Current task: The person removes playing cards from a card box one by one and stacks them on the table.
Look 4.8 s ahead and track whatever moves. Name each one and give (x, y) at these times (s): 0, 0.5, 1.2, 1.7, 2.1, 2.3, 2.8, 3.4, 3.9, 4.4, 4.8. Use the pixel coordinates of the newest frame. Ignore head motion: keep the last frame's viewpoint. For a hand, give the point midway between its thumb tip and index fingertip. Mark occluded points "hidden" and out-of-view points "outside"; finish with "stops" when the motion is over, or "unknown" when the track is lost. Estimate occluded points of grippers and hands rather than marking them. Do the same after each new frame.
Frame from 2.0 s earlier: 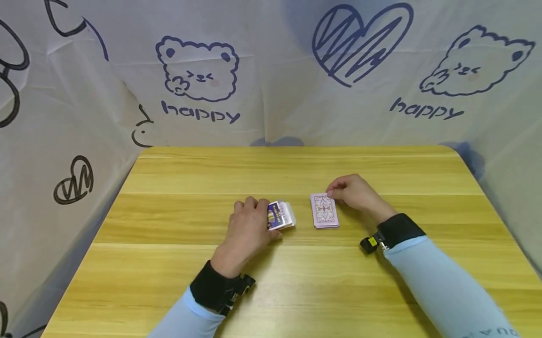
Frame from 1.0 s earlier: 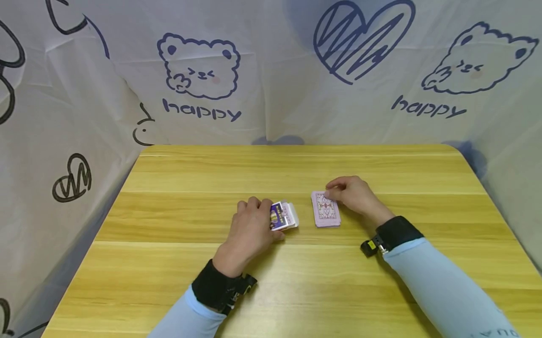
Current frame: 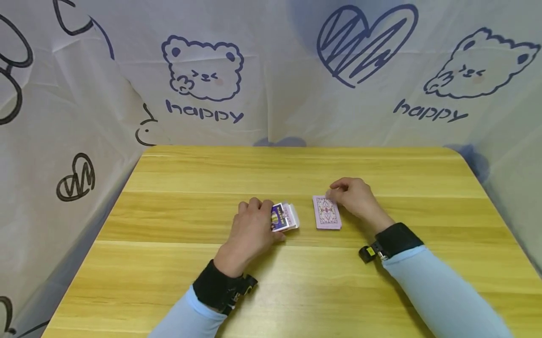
pink-backed playing card: hidden hidden (295, 211) (294, 208) (326, 198) (335, 203) (328, 211) (327, 212) (327, 212) (327, 212) (325, 202)
right hand: (324, 190) (294, 213) (295, 220) (301, 208) (330, 186) (334, 187) (326, 195) (325, 197) (323, 196) (323, 197) (321, 190)

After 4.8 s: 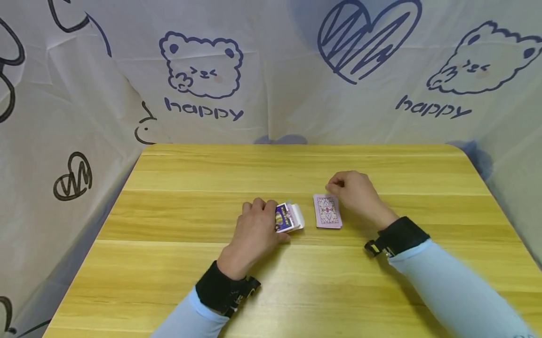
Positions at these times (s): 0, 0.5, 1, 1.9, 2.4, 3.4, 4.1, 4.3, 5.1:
pink-backed playing card: hidden hidden hidden (293, 212) (299, 201) (328, 208) (328, 211) (328, 211) (327, 205)
right hand: (322, 188) (295, 216) (296, 224) (297, 218) (310, 193) (328, 193) (327, 195) (328, 194) (300, 205)

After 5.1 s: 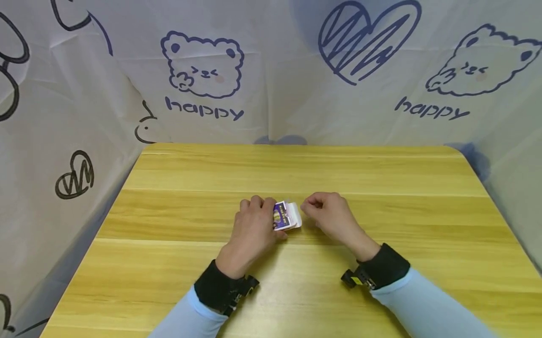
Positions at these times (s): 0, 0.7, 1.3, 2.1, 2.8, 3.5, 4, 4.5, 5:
pink-backed playing card: hidden (292, 213) (291, 212) (325, 198) (329, 211) (326, 213) (328, 213) (331, 203) (331, 203)
right hand: (300, 205) (293, 221) (296, 218) (331, 184) (328, 193) (325, 195) (326, 194) (322, 190) (294, 212)

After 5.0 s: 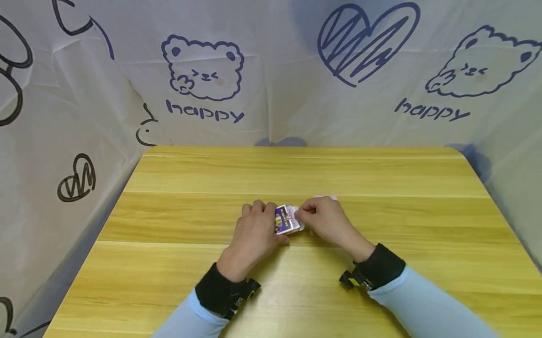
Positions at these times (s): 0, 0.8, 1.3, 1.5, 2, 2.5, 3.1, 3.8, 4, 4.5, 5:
pink-backed playing card: hidden (293, 213) (292, 208) (290, 205) (324, 196) (333, 209) (328, 209) (330, 209) (329, 204) stops
right hand: (294, 214) (295, 215) (297, 207) (299, 204) (331, 184) (328, 194) (325, 196) (325, 195) (326, 194) (300, 203) (292, 221)

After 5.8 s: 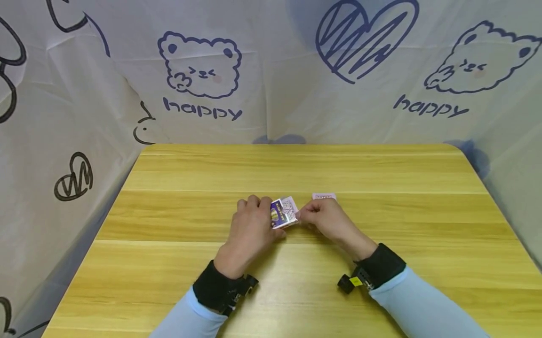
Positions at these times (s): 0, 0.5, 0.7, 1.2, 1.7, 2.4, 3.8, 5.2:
pink-backed playing card: (289, 209) (291, 207) (300, 201) (337, 202) (328, 209) stops
pink-backed playing card: hidden hidden hidden hidden hidden hidden (293, 217) (313, 196)
right hand: (296, 215) (300, 206) (313, 194) (337, 184) (325, 192) (324, 193) (293, 220) (323, 185)

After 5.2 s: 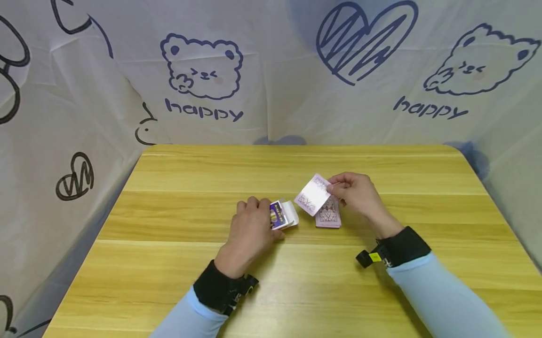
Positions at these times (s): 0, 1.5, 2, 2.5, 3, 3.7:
pink-backed playing card: (314, 194) (326, 211) stops
right hand: (323, 185) (325, 195) (304, 199) (291, 219) stops

